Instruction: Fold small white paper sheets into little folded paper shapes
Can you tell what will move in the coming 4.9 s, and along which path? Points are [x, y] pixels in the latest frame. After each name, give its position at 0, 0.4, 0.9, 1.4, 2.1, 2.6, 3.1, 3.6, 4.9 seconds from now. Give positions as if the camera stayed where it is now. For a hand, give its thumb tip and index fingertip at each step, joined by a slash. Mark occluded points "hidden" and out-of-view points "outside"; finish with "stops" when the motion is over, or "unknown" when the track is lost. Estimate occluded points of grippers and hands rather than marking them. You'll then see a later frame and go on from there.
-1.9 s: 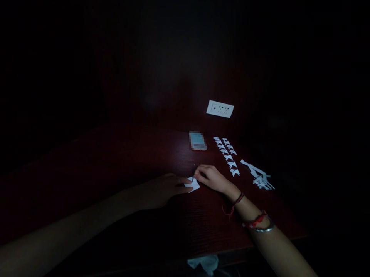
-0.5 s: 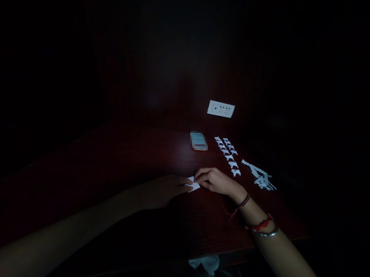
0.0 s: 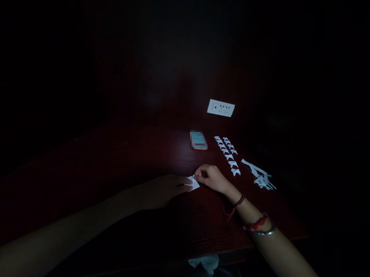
left hand: [175, 193]/[195, 189] [176, 194]/[196, 189] [177, 193]/[195, 188] [175, 192]/[192, 188] [176, 191]/[192, 189] [176, 185]/[189, 180] [181, 189]/[192, 185] [178, 191]/[194, 186] [180, 190]/[196, 185]
right hand: [198, 177]/[196, 178] [197, 178]/[197, 180] [198, 180]/[191, 183] [201, 183]/[190, 186] [202, 181]/[193, 182] [200, 183]/[191, 183] [197, 176]/[192, 173] stops

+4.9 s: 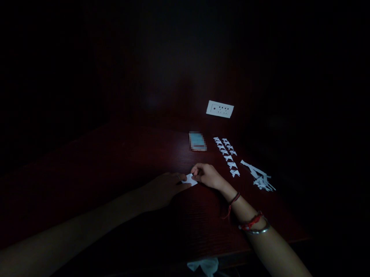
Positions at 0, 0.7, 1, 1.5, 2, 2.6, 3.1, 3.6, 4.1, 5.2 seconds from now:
left hand: [178, 191]/[194, 185] [175, 191]/[192, 186] [174, 190]/[192, 186] [172, 187]/[192, 185] [169, 187]/[190, 186] [175, 188]/[192, 186] stops
right hand: [194, 178]/[192, 175] [194, 174]/[194, 175] [192, 178]/[190, 174] [192, 180]/[192, 175] [194, 183]/[192, 186] [197, 183]/[190, 186] [196, 182]/[189, 184] [196, 183]/[190, 183] [196, 184]/[190, 182] [195, 180]/[196, 182]

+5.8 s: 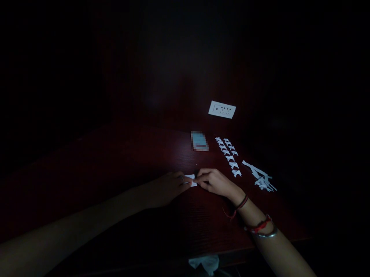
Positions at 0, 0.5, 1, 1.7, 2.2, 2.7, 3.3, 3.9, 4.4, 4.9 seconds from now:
left hand: [181, 191]/[196, 186] [181, 190]/[196, 185] [179, 189]/[196, 184] [178, 188]/[195, 183] [179, 188]/[194, 183] [178, 187]/[193, 182] [175, 187]/[193, 184] [173, 187]/[192, 182] [173, 179]/[189, 178] [179, 189]/[190, 186]

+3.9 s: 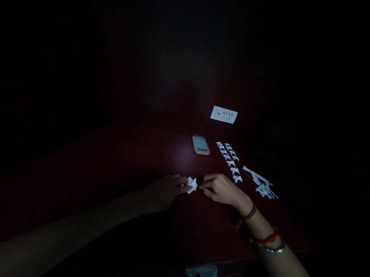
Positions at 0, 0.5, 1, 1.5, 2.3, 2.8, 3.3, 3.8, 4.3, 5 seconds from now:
left hand: [174, 193]/[194, 188] [175, 184]/[192, 183] [180, 195]/[193, 192] [180, 196]/[194, 191] [178, 197]/[197, 194] [179, 195]/[194, 192] [178, 193]/[195, 192] [178, 193]/[193, 191] [178, 195]/[193, 189] [186, 198]/[195, 190]

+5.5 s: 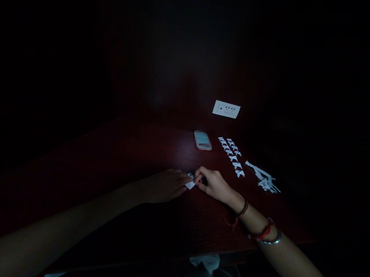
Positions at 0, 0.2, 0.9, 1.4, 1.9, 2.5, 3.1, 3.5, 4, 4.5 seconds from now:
left hand: [186, 190]/[194, 183] [185, 190]/[194, 184] [182, 191]/[193, 183] [183, 189]/[193, 183] [187, 181]/[189, 178] [187, 187]/[194, 183] [182, 188]/[193, 184] [182, 192]/[195, 189] [182, 195]/[196, 191] [181, 191]/[194, 190]
right hand: [199, 184]/[195, 180] [200, 184]/[196, 182] [199, 187]/[192, 185] [202, 185]/[196, 184] [196, 189]/[190, 181] [198, 182]/[196, 175] [200, 191]/[194, 187] stops

